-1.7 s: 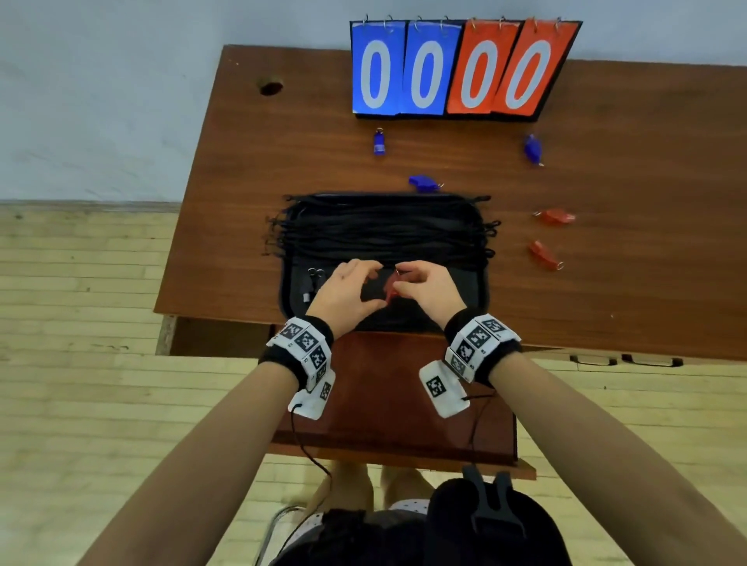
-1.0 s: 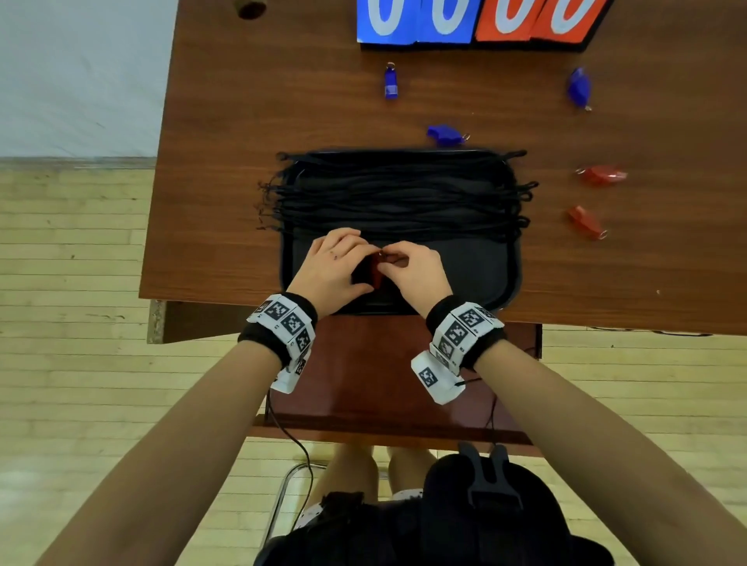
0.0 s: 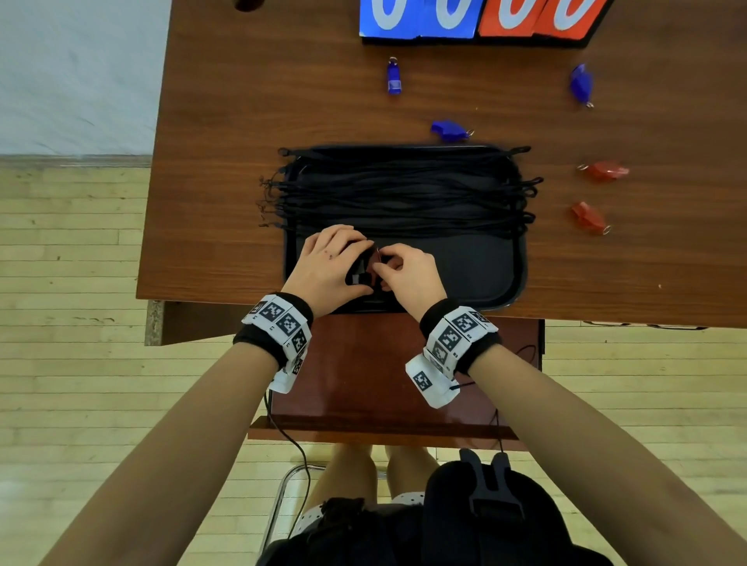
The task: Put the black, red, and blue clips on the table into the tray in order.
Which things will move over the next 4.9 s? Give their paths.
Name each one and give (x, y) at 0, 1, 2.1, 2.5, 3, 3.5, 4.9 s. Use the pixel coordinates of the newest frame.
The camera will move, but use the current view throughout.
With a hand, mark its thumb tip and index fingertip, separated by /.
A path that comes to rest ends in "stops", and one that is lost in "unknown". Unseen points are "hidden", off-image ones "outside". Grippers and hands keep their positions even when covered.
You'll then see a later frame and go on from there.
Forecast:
red whistle: (589, 217) (589, 217) (588, 195) (471, 203) (407, 240) (399, 262) (392, 266)
left hand: (370, 289)/(368, 242) (527, 243)/(540, 196) (582, 201)/(580, 182) (469, 223)/(465, 206) (403, 246)/(401, 229) (399, 290)/(399, 236) (391, 281)/(385, 230)
right hand: (375, 261)/(376, 251) (557, 232)/(563, 220) (599, 202)/(592, 170) (487, 196)/(477, 188) (414, 235)/(408, 226) (405, 254)/(397, 254) (418, 258)/(416, 249)

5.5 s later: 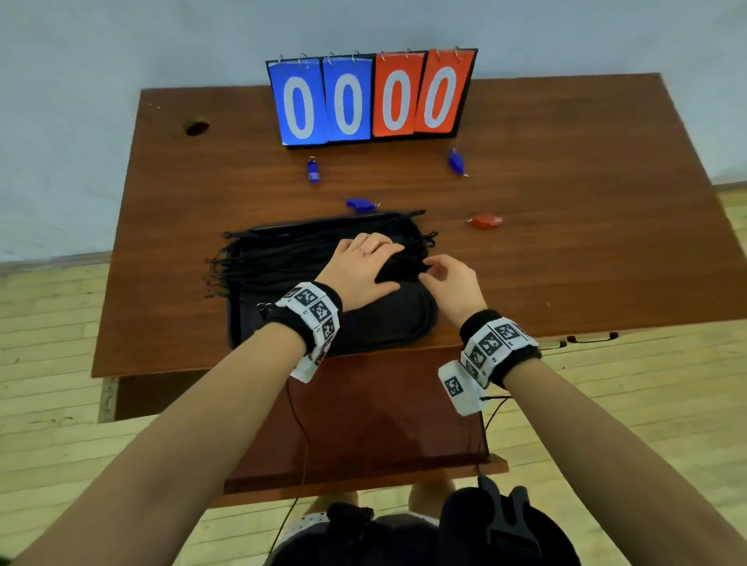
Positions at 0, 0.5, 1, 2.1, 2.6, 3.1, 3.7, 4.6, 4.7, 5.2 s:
red whistle: (486, 221) (486, 221) (489, 232) (354, 294) (347, 309) (344, 316) (333, 314) stops
left hand: (399, 281)/(401, 243) (480, 225)/(476, 199) (484, 229)/(478, 226) (334, 274)/(344, 266) (315, 290)/(325, 287) (315, 304)/(319, 304) (328, 319)/(321, 303) (322, 336)/(316, 301) (323, 336)/(317, 302) (317, 336)/(314, 298)
right hand: (422, 271)/(424, 260) (506, 229)/(507, 210) (494, 234)/(489, 227) (355, 292)/(352, 291) (347, 304)/(347, 310) (347, 309)/(346, 318) (335, 308)/(332, 308) (329, 316)/(340, 297) (331, 314)/(340, 297) (340, 310)/(342, 308)

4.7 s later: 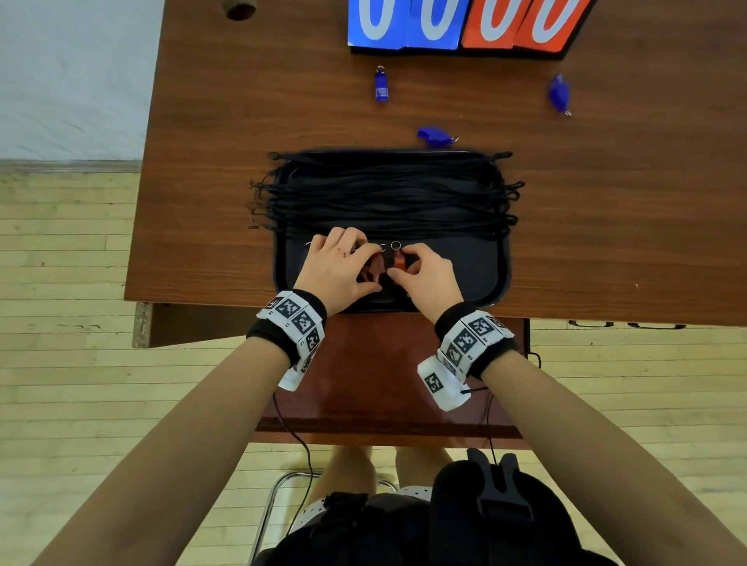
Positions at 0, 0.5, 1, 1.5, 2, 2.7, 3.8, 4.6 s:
left hand: (377, 289)/(374, 249) (369, 288)/(371, 245) (373, 287)/(372, 247) (352, 272)/(368, 258) (345, 284)/(344, 242) (345, 287)/(345, 242) (367, 283)/(364, 246) (429, 205)/(434, 167)
right hand: (390, 266)/(400, 247) (400, 262)/(401, 260) (396, 261)/(398, 243) (400, 261)/(396, 239) (386, 266)/(388, 238) (380, 267)/(378, 240) (393, 269)/(394, 240) (469, 200)/(472, 177)

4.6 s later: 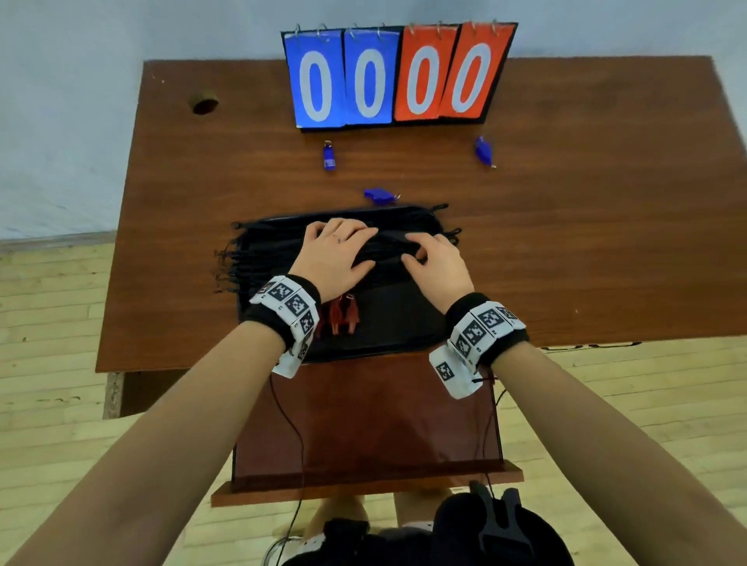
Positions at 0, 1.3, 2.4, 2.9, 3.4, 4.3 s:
blue whistle: (483, 151) (474, 183) (390, 306) (387, 312) (375, 316) (367, 315)
left hand: (372, 258)/(374, 225) (473, 174)/(471, 178) (385, 316)/(378, 287) (393, 318)/(385, 291) (368, 326)/(369, 300) (360, 317)/(364, 292)
right hand: (407, 251)/(409, 230) (474, 189)/(479, 177) (383, 295)/(388, 285) (385, 308)/(388, 299) (383, 311)/(382, 308) (378, 311)/(375, 305)

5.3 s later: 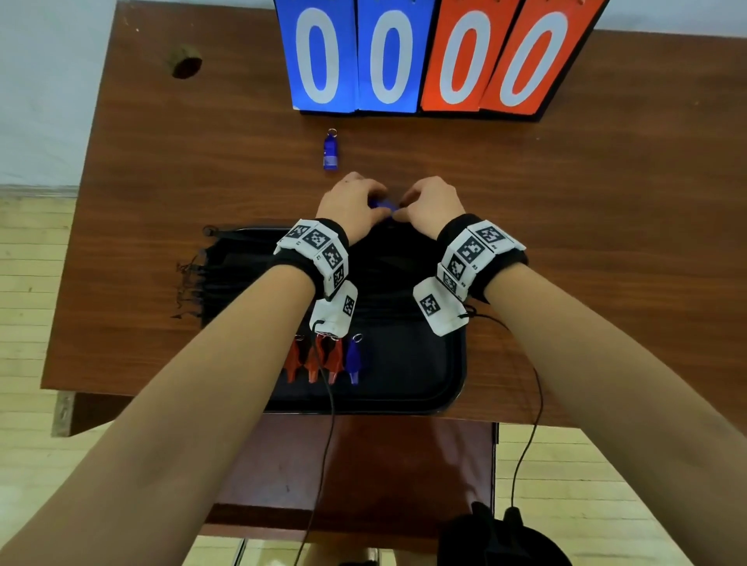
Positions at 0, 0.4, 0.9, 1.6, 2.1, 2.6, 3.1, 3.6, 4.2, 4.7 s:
blue whistle: (385, 207) (386, 211) (388, 209) (389, 206) (386, 314) (381, 360) stops
left hand: (388, 208)/(383, 188) (391, 214)/(387, 199) (389, 207)/(379, 199) (378, 200)/(381, 191) (380, 330)/(376, 319) (377, 384)/(384, 332) (379, 390)/(375, 342) (373, 385)/(371, 337) (347, 294)/(344, 254) (325, 159)/(314, 136)
right hand: (393, 213)/(401, 203) (398, 216)/(396, 205) (404, 207)/(395, 193) (398, 212)/(394, 200) (388, 318)/(390, 295) (386, 354)/(390, 342) (383, 353)/(385, 344) (378, 350)/(381, 343) (391, 292)/(396, 284) (350, 159)/(358, 148)

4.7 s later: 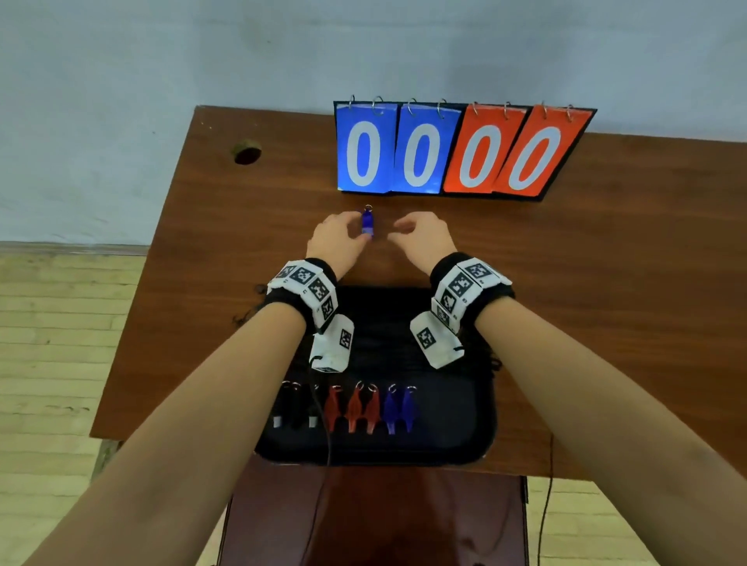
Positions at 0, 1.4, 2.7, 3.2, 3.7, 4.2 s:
blue whistle: (366, 221) (409, 289) (426, 407) (427, 410) (427, 417) (427, 417)
left hand: (369, 231)/(358, 212) (408, 298)/(409, 287) (408, 443)/(404, 384) (412, 441)/(411, 392) (408, 421)/(399, 371) (297, 348)/(265, 328)
right hand: (389, 231)/(394, 222) (411, 288)/(411, 275) (430, 411)/(430, 387) (427, 411)/(422, 389) (443, 400)/(444, 377) (487, 348)/(515, 339)

